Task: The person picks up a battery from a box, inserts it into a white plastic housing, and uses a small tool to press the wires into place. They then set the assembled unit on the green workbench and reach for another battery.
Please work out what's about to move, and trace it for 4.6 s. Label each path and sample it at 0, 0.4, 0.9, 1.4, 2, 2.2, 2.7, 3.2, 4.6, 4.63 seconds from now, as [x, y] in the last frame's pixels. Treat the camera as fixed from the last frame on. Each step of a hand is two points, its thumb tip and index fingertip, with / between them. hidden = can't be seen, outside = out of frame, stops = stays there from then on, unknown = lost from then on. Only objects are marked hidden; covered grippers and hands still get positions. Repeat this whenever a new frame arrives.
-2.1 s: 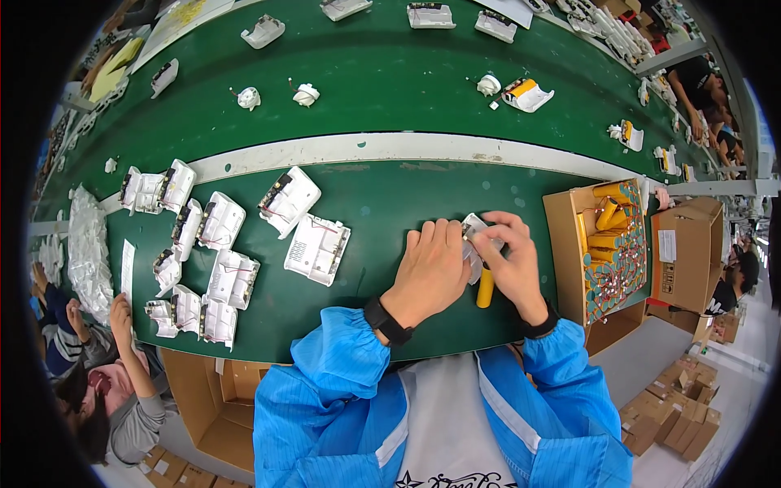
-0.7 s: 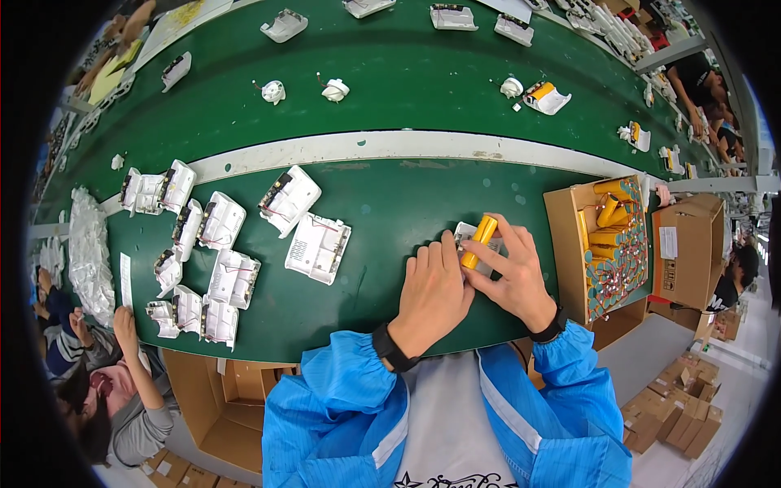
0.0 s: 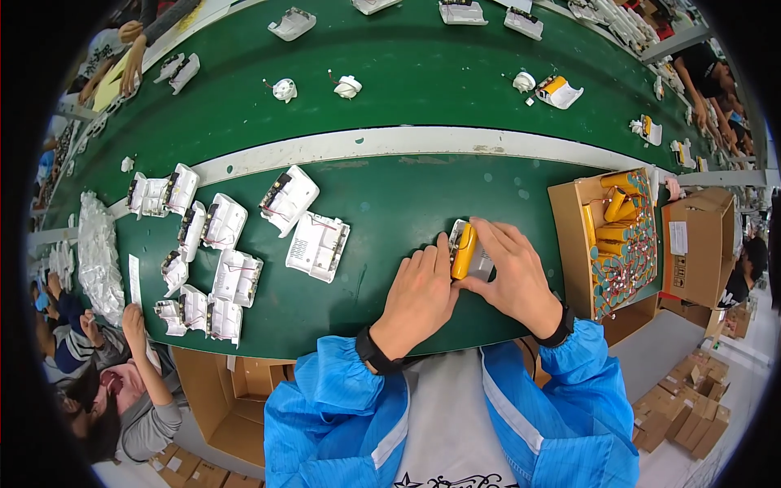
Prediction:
white plastic housing: [471, 250] [459, 244] [475, 253] [478, 262] [486, 257] [485, 257] [486, 257] [487, 256] [491, 261] [491, 261]
yellow battery: [464, 250] [457, 240] [467, 242] [471, 247] [481, 250] [478, 246] [481, 246] [482, 245] [494, 242] [492, 242]
left hand: [453, 288]/[442, 235] [457, 268]/[442, 246] [470, 246]/[462, 221] [471, 252]/[461, 235] [477, 252]/[472, 239] [476, 248]/[471, 234] [475, 251]/[469, 238] [475, 247]/[469, 234] [481, 251]/[485, 228] [480, 253]/[485, 227]
right hand: [466, 280]/[475, 220] [458, 277]/[466, 224] [456, 282]/[474, 226] [458, 292]/[478, 234] [466, 285]/[489, 234] stops

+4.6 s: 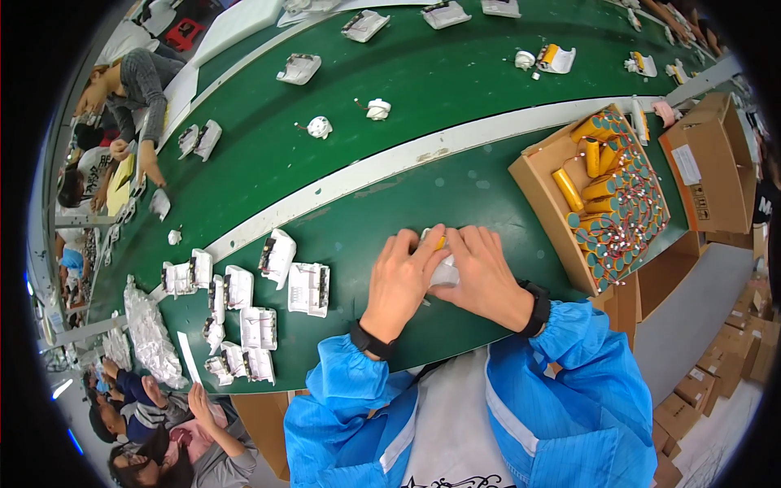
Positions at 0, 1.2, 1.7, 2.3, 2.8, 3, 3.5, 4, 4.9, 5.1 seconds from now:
white plastic housing: [442, 261] hidden [358, 112] stops
yellow battery: [439, 243] hidden [346, 111] stops
white plastic housing: [445, 15] [445, 15] [474, 51] [392, 217] [392, 217] [392, 217] [392, 217] [392, 217] [413, 252] [411, 255]
yellow battery: hidden [638, 257] [634, 252] [619, 289] [640, 300] [602, 300] [540, 280] [483, 297] hidden hidden
yellow battery: hidden hidden hidden hidden hidden hidden hidden [309, 266] [282, 253] [282, 253]
left hand: [439, 254]/[435, 229] [416, 34]/[410, 24] [466, 67]/[455, 64] [560, 246]/[563, 210] [580, 267]/[590, 247] [541, 266]/[542, 258] [479, 292]/[477, 285] [307, 218]/[308, 222] [405, 280]/[378, 233] [401, 269]/[380, 233]
right hand: [438, 284]/[443, 230] [628, 240]/[624, 239] [631, 250]/[613, 254] [619, 258]/[612, 302] [643, 276]/[619, 307] [599, 271]/[576, 293] [513, 272]/[517, 265] [469, 294]/[468, 298] [423, 265]/[417, 270] [409, 258]/[410, 256]

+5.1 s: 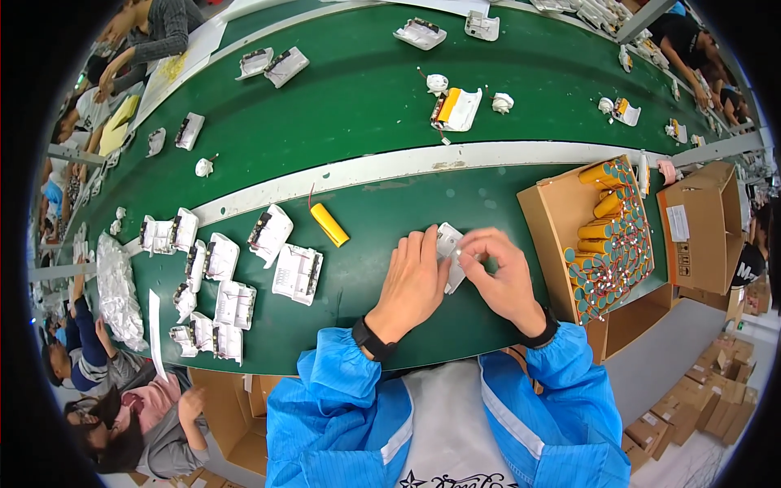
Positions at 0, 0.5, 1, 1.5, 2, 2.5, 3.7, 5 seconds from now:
white plastic housing: [449, 256] [452, 256] [459, 258] [463, 252] [472, 255] [465, 248] [443, 265] [409, 143]
yellow battery: hidden hidden hidden [465, 286] [477, 283] [432, 260] [436, 257] [403, 129]
left hand: [446, 266]/[435, 227] [444, 266]/[437, 229] [446, 271]/[442, 236] [450, 268]/[440, 243] [460, 271]/[447, 246] [460, 275]/[440, 234] [417, 287]/[415, 262] [408, 143]/[385, 146]
right hand: [464, 255]/[463, 254] [447, 255]/[449, 251] [449, 256]/[450, 251] [471, 261]/[475, 260] [480, 287]/[484, 275] [467, 285]/[455, 256] [435, 294]/[456, 234] [603, 201]/[609, 189]

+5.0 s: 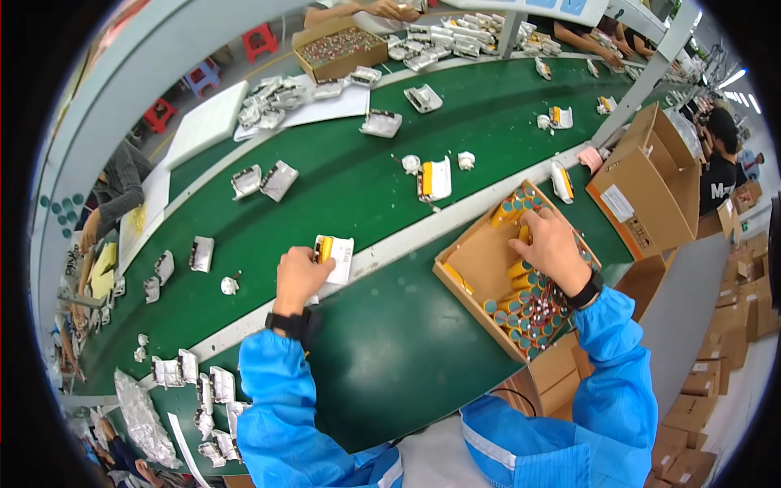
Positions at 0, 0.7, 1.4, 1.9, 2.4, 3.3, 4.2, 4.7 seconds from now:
white plastic housing: [334, 259] [318, 261] [295, 265] stops
yellow battery: [325, 250] [309, 255] [287, 262] stops
white plastic housing: [381, 123] [377, 125] [364, 362] [357, 373] [368, 364] [370, 362] [377, 356] [382, 358]
yellow battery: [525, 234] [573, 281] [436, 396] [417, 392] [400, 387] [404, 381] [408, 380] [402, 376]
left hand: [333, 261]/[318, 266] [378, 137]/[378, 130] [387, 382]/[383, 376] [379, 396]/[376, 393] [373, 374]/[351, 355] [377, 374]/[354, 351] [385, 371]/[359, 353] [386, 374]/[366, 356]
right hand: [522, 238]/[525, 223] [593, 260]/[577, 261] [413, 374]/[405, 381] [390, 398]/[386, 395] [382, 373]/[381, 370] [372, 361]/[370, 360] [397, 358]/[407, 362] [404, 375]/[408, 375]

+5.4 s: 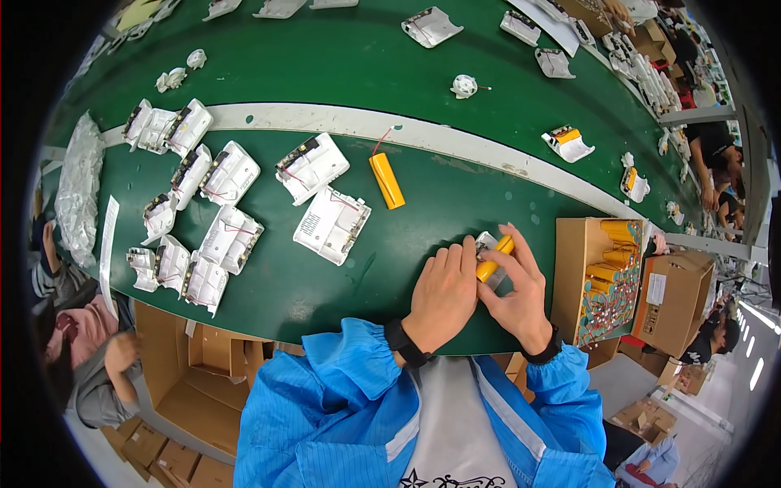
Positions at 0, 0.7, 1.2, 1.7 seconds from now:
white plastic housing: [489, 260] [477, 262] [476, 269] [471, 274]
yellow battery: [494, 257] [483, 256] [473, 264] [467, 268]
left hand: [468, 279]/[468, 240] [462, 271]/[472, 252] [449, 271]/[455, 257] [451, 279]/[458, 266]
right hand: [479, 282]/[484, 256] [466, 281]/[495, 233] [463, 288]/[489, 240] [455, 295]/[473, 251]

